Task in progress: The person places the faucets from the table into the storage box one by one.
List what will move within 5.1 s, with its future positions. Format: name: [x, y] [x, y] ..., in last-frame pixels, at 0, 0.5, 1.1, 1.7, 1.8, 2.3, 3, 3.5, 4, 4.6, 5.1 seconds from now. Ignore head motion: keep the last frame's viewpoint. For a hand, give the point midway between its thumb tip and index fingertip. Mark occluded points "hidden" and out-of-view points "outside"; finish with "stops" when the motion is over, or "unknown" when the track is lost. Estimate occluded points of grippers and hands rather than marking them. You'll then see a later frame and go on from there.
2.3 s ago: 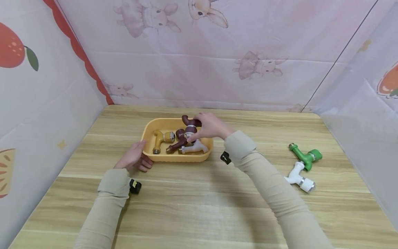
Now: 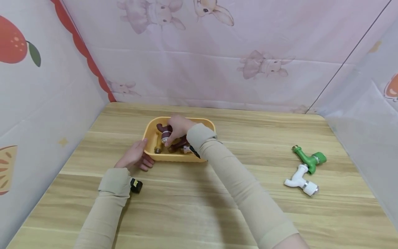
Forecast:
brown faucet: [166, 131] [168, 135] [163, 143] stops
right hand: [164, 139] [164, 137] [167, 132] [175, 130] [177, 130] [181, 132] [196, 131] [208, 135] [220, 139] [236, 143] [248, 148]

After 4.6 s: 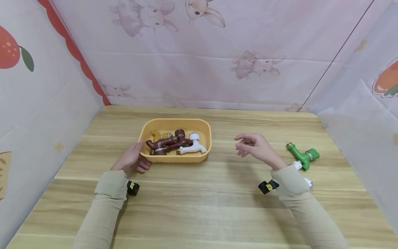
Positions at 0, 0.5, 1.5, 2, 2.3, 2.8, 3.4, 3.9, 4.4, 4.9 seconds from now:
white faucet: [298, 167] [298, 167] [298, 167] [298, 167] [298, 167] [298, 167] [294, 179] [294, 179] [292, 176] [289, 172]
right hand: [232, 142] [244, 147] [274, 159] [291, 163] [294, 167] [295, 176] [294, 184] [296, 182] [297, 176] [295, 172]

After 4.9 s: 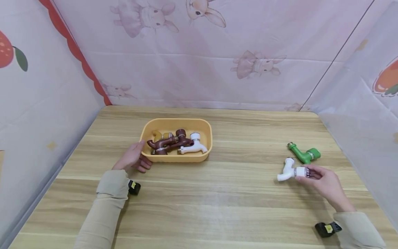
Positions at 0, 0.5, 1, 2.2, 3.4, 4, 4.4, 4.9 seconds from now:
white faucet: [290, 172] [286, 166] [277, 159] [253, 143] [233, 130] [222, 125] [214, 124] [203, 122]
right hand: [297, 171] [292, 165] [284, 160] [258, 143] [238, 130] [228, 125] [220, 123] [208, 121]

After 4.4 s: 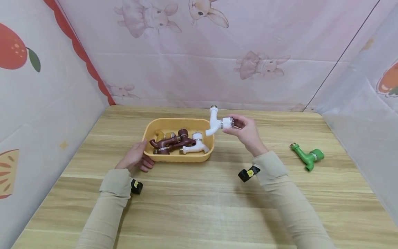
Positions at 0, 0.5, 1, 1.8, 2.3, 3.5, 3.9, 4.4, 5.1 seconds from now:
white faucet: [216, 124] [205, 123] [195, 122] [180, 125] [174, 128] stops
right hand: [222, 123] [210, 121] [199, 119] [183, 121] [175, 125] [177, 129] [181, 127] [182, 125] [187, 125]

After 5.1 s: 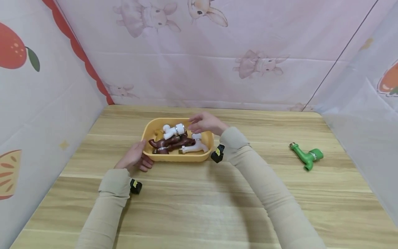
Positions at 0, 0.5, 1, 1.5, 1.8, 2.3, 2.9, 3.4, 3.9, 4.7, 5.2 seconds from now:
right hand: [186, 125] [188, 125] [195, 127] [205, 126] [211, 126] [222, 126] [235, 127] [249, 129] [261, 132] [287, 142] [301, 145]

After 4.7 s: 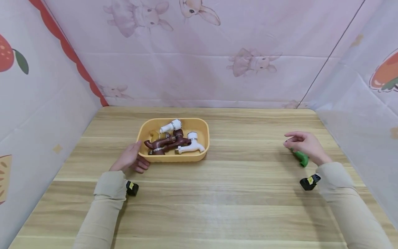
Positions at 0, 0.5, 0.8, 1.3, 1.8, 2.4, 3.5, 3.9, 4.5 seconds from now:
green faucet: [302, 157] [302, 157] [302, 157] [303, 153] [301, 153] [300, 153] [289, 142] [284, 139] [270, 136]
right hand: [282, 139] [296, 141] [300, 143] [303, 150] [302, 153] [302, 152] [288, 138] [283, 134] [270, 129]

